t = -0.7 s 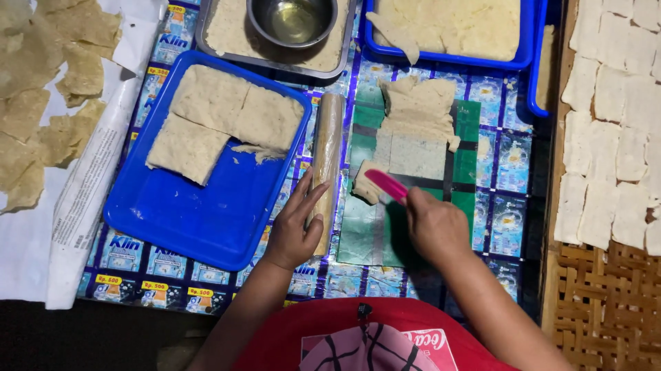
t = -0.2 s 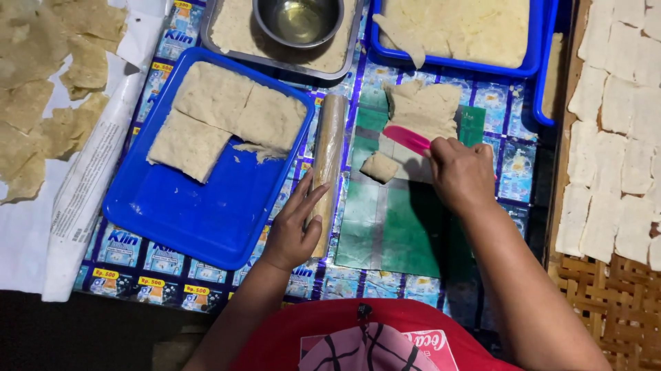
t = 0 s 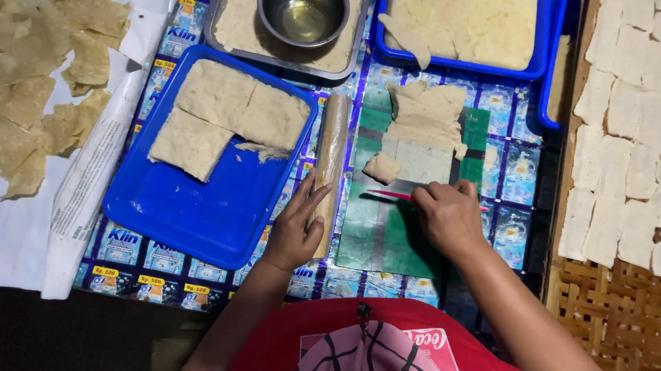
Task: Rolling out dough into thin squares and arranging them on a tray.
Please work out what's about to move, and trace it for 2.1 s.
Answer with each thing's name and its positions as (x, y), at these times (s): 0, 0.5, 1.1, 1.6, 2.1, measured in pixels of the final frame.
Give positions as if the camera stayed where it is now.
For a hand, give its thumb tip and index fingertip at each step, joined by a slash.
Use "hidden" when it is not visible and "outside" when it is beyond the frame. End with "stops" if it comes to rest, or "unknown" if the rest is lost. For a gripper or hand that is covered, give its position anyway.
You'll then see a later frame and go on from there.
pink plastic knife: (415, 199) (412, 182) (419, 160) (506, 137) (498, 154)
right hand: (418, 200)/(418, 201) (417, 183)/(416, 184) (415, 168)/(424, 166) (505, 139)/(507, 143) (500, 159)/(499, 160)

